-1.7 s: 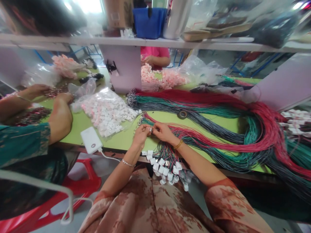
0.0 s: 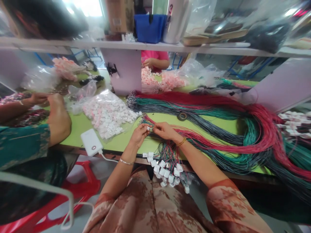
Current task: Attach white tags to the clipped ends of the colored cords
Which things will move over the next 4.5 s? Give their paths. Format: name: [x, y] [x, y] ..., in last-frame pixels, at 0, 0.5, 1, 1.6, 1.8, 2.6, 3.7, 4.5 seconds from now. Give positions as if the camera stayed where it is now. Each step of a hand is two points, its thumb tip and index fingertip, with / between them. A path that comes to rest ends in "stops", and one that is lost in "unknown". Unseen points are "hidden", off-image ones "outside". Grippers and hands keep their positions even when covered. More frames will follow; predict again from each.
black tape roll: [182, 116] [182, 116] [182, 116] [181, 117] [181, 117] [156, 134] [155, 124] [160, 142]
white plastic connector tag: [148, 128] [149, 128] [150, 130] [145, 131] [145, 131] [146, 132] [150, 135] hidden
left hand: [149, 126]/[148, 126] [150, 126]/[149, 126] [152, 128]/[152, 127] [154, 130]/[148, 131] [153, 130]/[149, 132] [155, 130]/[153, 133] [154, 134]/[155, 135] [155, 136]/[153, 139]
right hand: [154, 131]/[157, 134] [155, 129]/[157, 132] [153, 130]/[155, 133] [170, 116]/[169, 117] [179, 117]/[181, 117] [158, 137]/[162, 139] [156, 124]/[159, 119] [157, 140]/[158, 143]

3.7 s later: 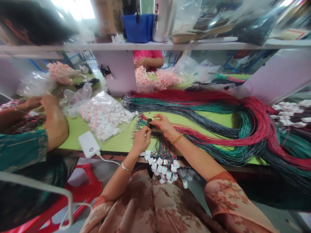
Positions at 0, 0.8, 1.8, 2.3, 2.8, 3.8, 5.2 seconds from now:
black tape roll: [150, 123] [156, 140] [156, 138] [173, 115] stops
left hand: [150, 132]/[151, 134] [151, 134]/[150, 138] [155, 134]/[154, 134] [176, 161]/[169, 155] [128, 123]/[128, 120] [134, 125]/[134, 125] [141, 126]/[140, 126]
right hand: [151, 123]/[154, 118] [153, 138]/[155, 141] [157, 136]/[152, 128] [156, 121]/[157, 120] [148, 133]/[148, 135] [141, 128]/[141, 129] [151, 123]/[152, 125]

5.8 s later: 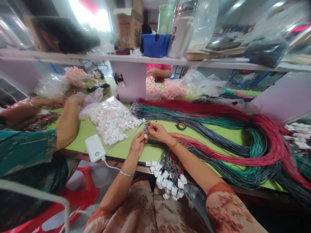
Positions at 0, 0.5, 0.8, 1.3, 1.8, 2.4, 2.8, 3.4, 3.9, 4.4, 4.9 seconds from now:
left hand: [146, 133]/[145, 133] [146, 133]/[146, 133] [149, 135]/[148, 134] [148, 134]/[147, 134] [149, 135]/[147, 135] [147, 135]/[147, 134] [147, 135]/[147, 135] [150, 135]/[149, 135] [189, 189]/[192, 188] [128, 128]/[128, 127] [131, 130]/[130, 128]
right hand: [149, 130]/[149, 132] [152, 137]/[155, 139] [150, 137]/[154, 139] [153, 128]/[155, 131] [162, 125]/[162, 127] [152, 129]/[155, 133] [152, 136]/[155, 139] [153, 138]/[154, 140] [152, 142]/[152, 142] [152, 142]/[151, 142] [154, 139]/[155, 141]

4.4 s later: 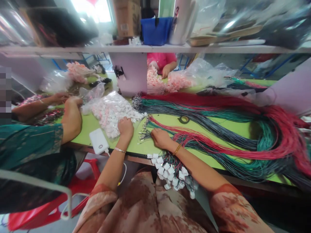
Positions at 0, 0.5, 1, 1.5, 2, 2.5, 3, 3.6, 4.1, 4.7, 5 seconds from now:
white plastic connector tag: hidden hidden [145, 127] [149, 130] [149, 133] [146, 134] [146, 127] [150, 129] stops
left hand: [130, 122]/[130, 122] [133, 125]/[132, 122] [147, 127]/[146, 126] [151, 130]/[151, 128] [152, 132]/[152, 131] [150, 136]/[151, 136] [149, 127]/[147, 125] [150, 127]/[148, 127] [153, 129]/[151, 128] stops
right hand: [153, 136]/[153, 136] [156, 133]/[157, 135] [153, 129]/[154, 131] [153, 131]/[156, 134] [152, 132]/[154, 136] [158, 129]/[158, 130] [149, 122]/[150, 124] [154, 128]/[158, 132] [153, 129]/[156, 133] [156, 122]/[158, 123] [161, 123]/[161, 125]

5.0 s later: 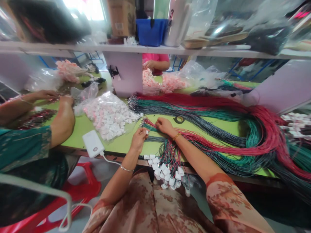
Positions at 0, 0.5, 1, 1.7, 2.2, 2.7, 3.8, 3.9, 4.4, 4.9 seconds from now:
white plastic connector tag: hidden hidden hidden hidden hidden hidden [133, 124] [138, 125] [146, 128] [147, 131]
left hand: [147, 131]/[146, 131] [148, 131]/[146, 131] [147, 130]/[146, 130] [148, 131]/[148, 130] [150, 132]/[150, 131] [170, 158]/[174, 157] [136, 127]/[135, 122] [141, 128]/[139, 123] [146, 128]/[145, 126] [149, 130]/[148, 128]
right hand: [157, 124]/[157, 126] [145, 118]/[145, 120] [152, 132]/[155, 135] [153, 133]/[154, 135] [152, 134]/[153, 136] [152, 134]/[153, 135] [146, 132]/[147, 133] [147, 131]/[148, 132] [151, 131]/[152, 135] [150, 132]/[154, 137]

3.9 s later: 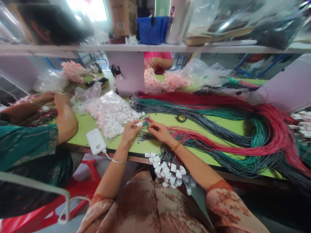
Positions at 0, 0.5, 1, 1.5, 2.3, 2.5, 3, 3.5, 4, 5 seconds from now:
white plastic connector tag: [139, 124] [147, 126] [148, 129] [148, 129] [142, 135] [141, 136] [144, 132] [148, 133] stops
left hand: [142, 126]/[140, 121] [147, 127]/[146, 125] [149, 129]/[149, 127] [149, 129]/[149, 127] [143, 135]/[145, 133] [143, 135]/[144, 133] [144, 130]/[144, 129] [148, 130]/[148, 130] stops
right hand: [148, 129]/[149, 131] [152, 129]/[153, 133] [151, 130]/[155, 135] [151, 131]/[152, 133] [154, 133]/[153, 133] [153, 131]/[153, 132] [148, 128]/[150, 131] [149, 132]/[154, 135] [151, 130]/[153, 133] [146, 117]/[147, 119]

